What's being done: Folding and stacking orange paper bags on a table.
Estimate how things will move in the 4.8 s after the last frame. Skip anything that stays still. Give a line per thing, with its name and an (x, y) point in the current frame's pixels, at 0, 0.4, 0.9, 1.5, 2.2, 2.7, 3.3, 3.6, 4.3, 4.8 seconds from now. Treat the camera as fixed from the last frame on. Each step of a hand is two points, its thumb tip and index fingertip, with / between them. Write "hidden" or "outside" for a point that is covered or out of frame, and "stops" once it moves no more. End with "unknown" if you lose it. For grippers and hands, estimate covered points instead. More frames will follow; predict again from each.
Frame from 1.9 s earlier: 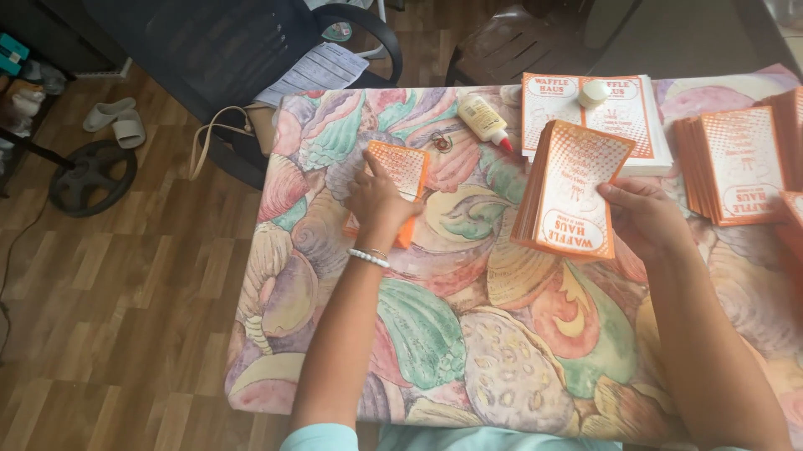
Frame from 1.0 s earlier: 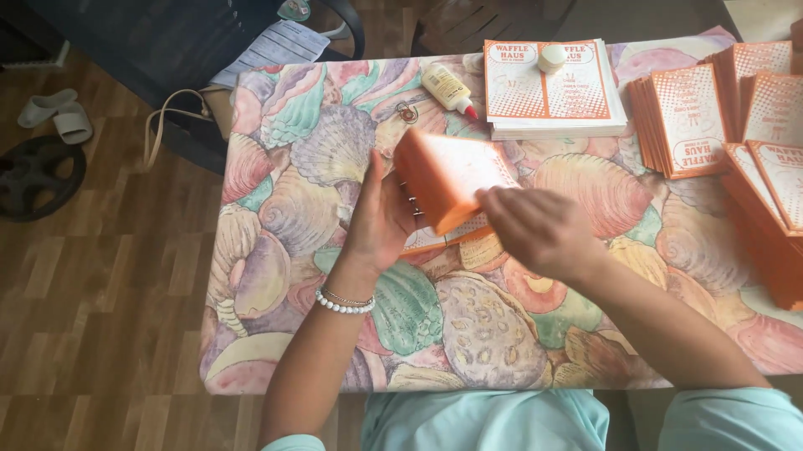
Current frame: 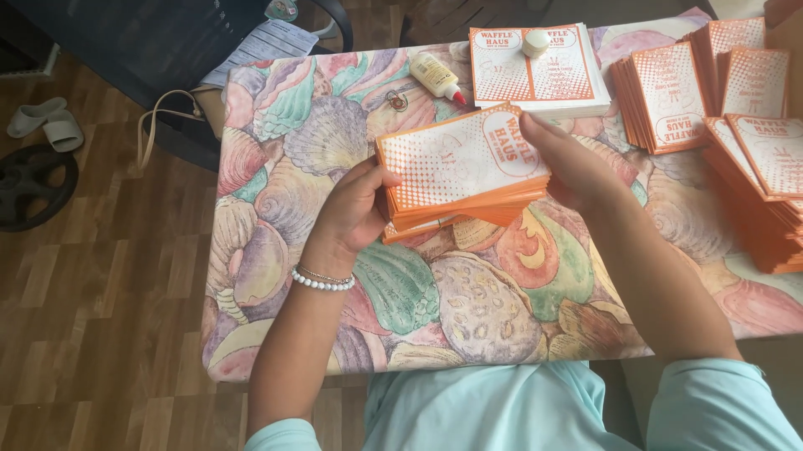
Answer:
loose stack of orange paper bags: (462, 168) (455, 166) (437, 167) (424, 162) (415, 172) (396, 164) (393, 161) (383, 136) (359, 184) (398, 184)
left hand: (402, 176)/(409, 155) (391, 173)/(402, 153) (381, 180)/(391, 140) (371, 178)/(377, 164) (361, 185)/(366, 175) (332, 166)/(334, 179) (338, 145)/(340, 162) (306, 170)/(309, 169) (332, 195)/(317, 169) (367, 203)/(355, 182)
right hand: (508, 126)/(509, 102) (517, 110)/(465, 140) (492, 128)/(481, 115) (467, 154)/(466, 131) (469, 156)/(464, 137) (432, 215)/(421, 103) (444, 167)/(434, 159) (442, 143)/(429, 142) (433, 203)/(429, 171) (438, 193)/(448, 170)

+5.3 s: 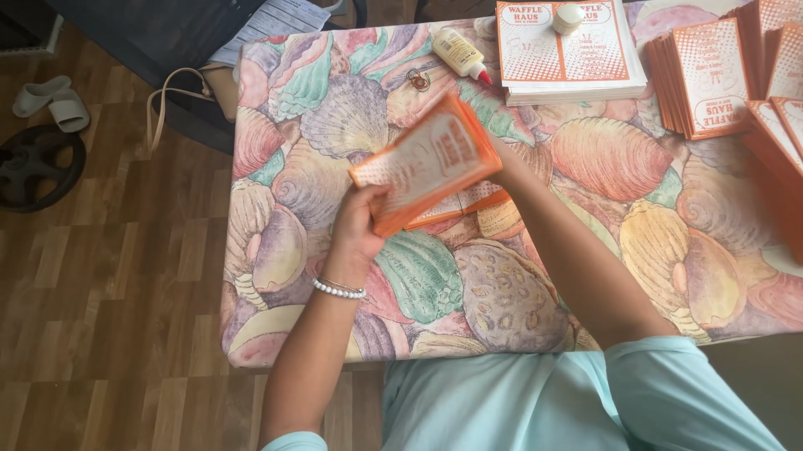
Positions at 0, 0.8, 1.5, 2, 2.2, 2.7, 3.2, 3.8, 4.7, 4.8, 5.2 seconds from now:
loose stack of orange paper bags: (425, 165) (433, 198) (449, 191) (452, 189) (463, 188) (493, 201) (490, 207) hidden hidden hidden hidden
rubber-banded bundle of orange paper bags: (457, 200) (465, 141) (509, 139) (509, 139) (509, 139) (521, 162) (526, 180) (523, 175) (532, 155) (535, 161) (521, 159)
left hand: (394, 184)/(384, 164) (398, 206)/(394, 178) (420, 207)/(414, 179) (426, 202)/(415, 176) (432, 203)/(422, 177) (455, 208)/(460, 185) (461, 222)/(448, 207) (500, 195)/(475, 171) (504, 192)/(477, 154) (485, 187)/(473, 165) (533, 181)/(457, 89)
right hand: (461, 157)/(462, 159) (464, 169)/(466, 149) (479, 211)/(497, 183) (505, 207)/(512, 196) (481, 227)/(489, 202) (524, 240)/(517, 221) (543, 206)/(568, 123) (548, 175)/(553, 146) (548, 202)/(581, 123) (568, 197)/(614, 104) (546, 171)/(548, 143)

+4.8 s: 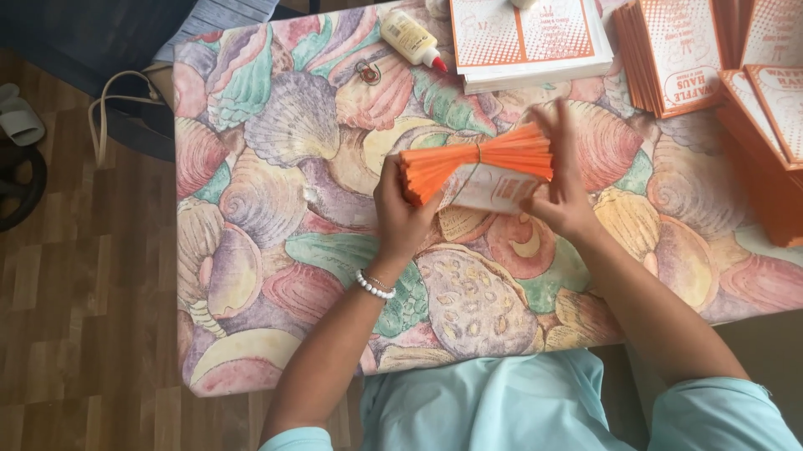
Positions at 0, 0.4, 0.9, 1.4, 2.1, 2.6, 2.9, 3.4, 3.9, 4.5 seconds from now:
rubber-banded bundle of orange paper bags: (478, 168) (461, 168) (468, 169) (470, 169) (477, 166) (483, 161) (474, 156) (477, 128) (477, 142) (472, 157)
left hand: (437, 191)/(421, 169) (463, 202)/(362, 109) (433, 164)/(390, 105) (444, 160)/(423, 105) (454, 134)/(443, 87) (449, 126)/(466, 95) (425, 125)/(443, 104) (455, 169)/(434, 161) (452, 176)/(435, 170) (445, 179)/(437, 156)
right hand: (521, 199)/(561, 96) (496, 173)/(493, 144) (489, 211)/(533, 92) (499, 137)/(500, 134) (518, 136)/(517, 137) (586, 117)/(537, 56) (564, 165)/(537, 57) (483, 136)/(490, 98) (513, 148)/(536, 85) (484, 189)/(482, 146)

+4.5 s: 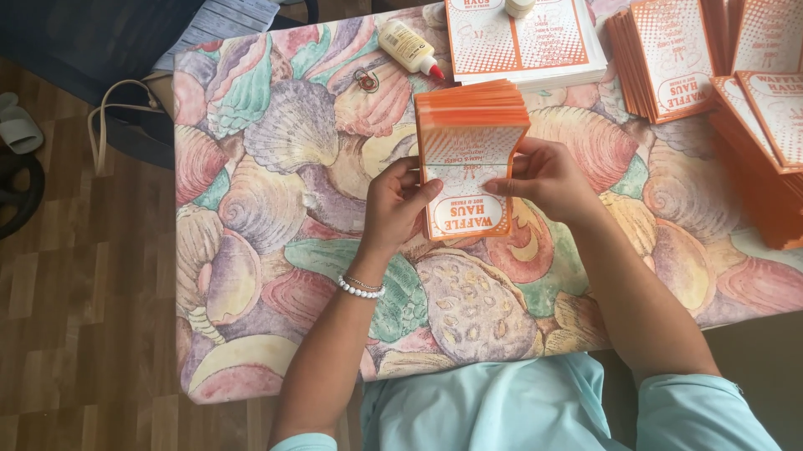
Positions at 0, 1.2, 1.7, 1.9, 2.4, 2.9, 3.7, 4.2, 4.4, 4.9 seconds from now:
rubber-banded bundle of orange paper bags: (469, 163) (454, 164) (444, 155) (437, 151) (436, 136) (425, 153) (252, 98) (253, 95) (246, 97) (243, 91)
left hand: (443, 185)/(435, 162) (443, 181)/(433, 156) (427, 168)/(422, 164) (417, 165)/(413, 160) (406, 168)/(402, 156) (411, 173)/(401, 149) (300, 86)/(200, 54) (291, 113)/(202, 53) (284, 112)/(197, 55) (283, 98)/(189, 53)
right hand: (482, 194)/(479, 152) (474, 178)/(481, 139) (475, 228)/(469, 166) (475, 223)/(462, 179) (456, 187)/(458, 128) (442, 175)/(443, 126) (632, 64)/(668, 25) (497, 95)/(490, 58) (504, 91)/(489, 69) (510, 75)/(501, 77)

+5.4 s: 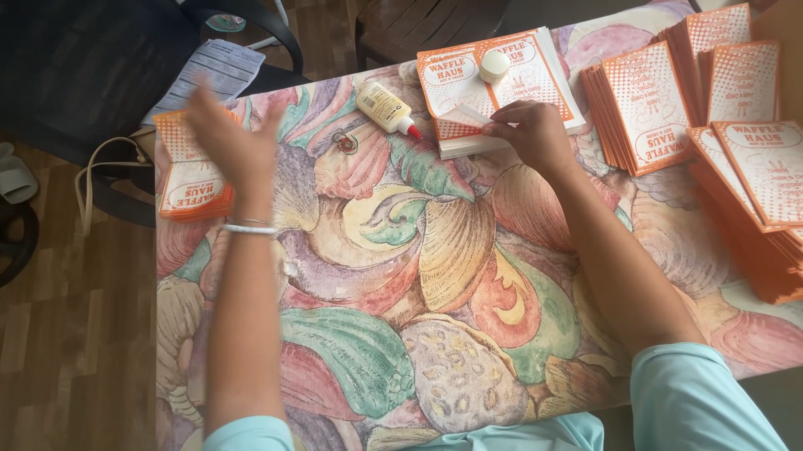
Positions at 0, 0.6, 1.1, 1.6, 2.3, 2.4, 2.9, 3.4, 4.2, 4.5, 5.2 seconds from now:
unfolded printed paper sheets: (492, 85) (492, 92) (490, 88) (481, 86) (534, 19) (513, 17) (410, 194) (413, 203) (423, 219) (435, 216) (439, 212)
small white jar: (493, 65) (493, 65) (493, 65) (493, 65) (487, 115) (492, 110) (486, 115) (479, 121) stops
left hand: (284, 95)/(201, 74) (456, 138)/(458, 134) (462, 136)/(455, 115) (457, 131)/(446, 98) (453, 25)/(435, 44) (432, 26)/(411, 57) (339, 194)/(337, 189) (332, 229)/(340, 226) (337, 237)/(350, 236) (354, 241)/(367, 235) (355, 245)/(366, 242)
right hand: (485, 128)/(489, 124) (484, 137)/(477, 130) (475, 137)/(481, 129) (486, 107)/(483, 100) (473, 124)/(489, 117) (471, 130)/(489, 116) (468, 202)/(472, 177) (468, 221)/(473, 201) (482, 228)/(486, 212) (493, 224)/(496, 208) (488, 225)/(495, 210)

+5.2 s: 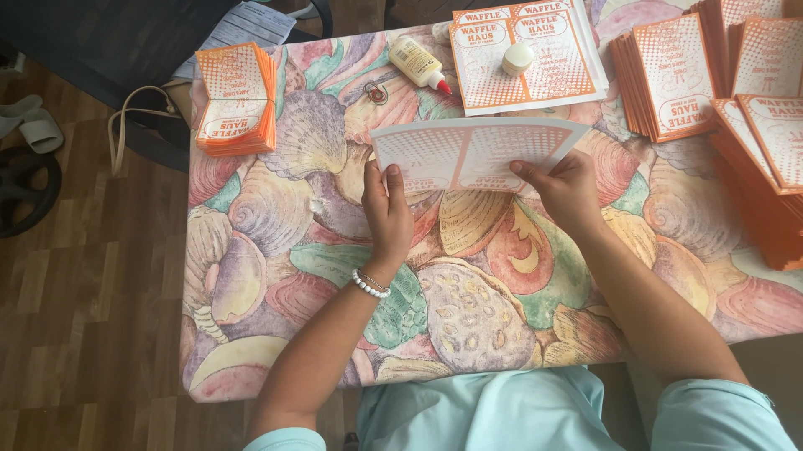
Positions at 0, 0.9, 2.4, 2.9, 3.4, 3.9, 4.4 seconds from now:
unfolded printed paper sheets: (467, 154) (458, 168) (484, 263) stops
left hand: (390, 166)/(400, 166) (393, 177)/(405, 183) (415, 211)/(416, 211) stops
right hand: (514, 169)/(521, 155) (459, 130)/(471, 130) (478, 201)/(475, 197) (485, 203)/(487, 200) (485, 203)/(488, 201) (491, 208)/(487, 208) (495, 204)/(487, 201)

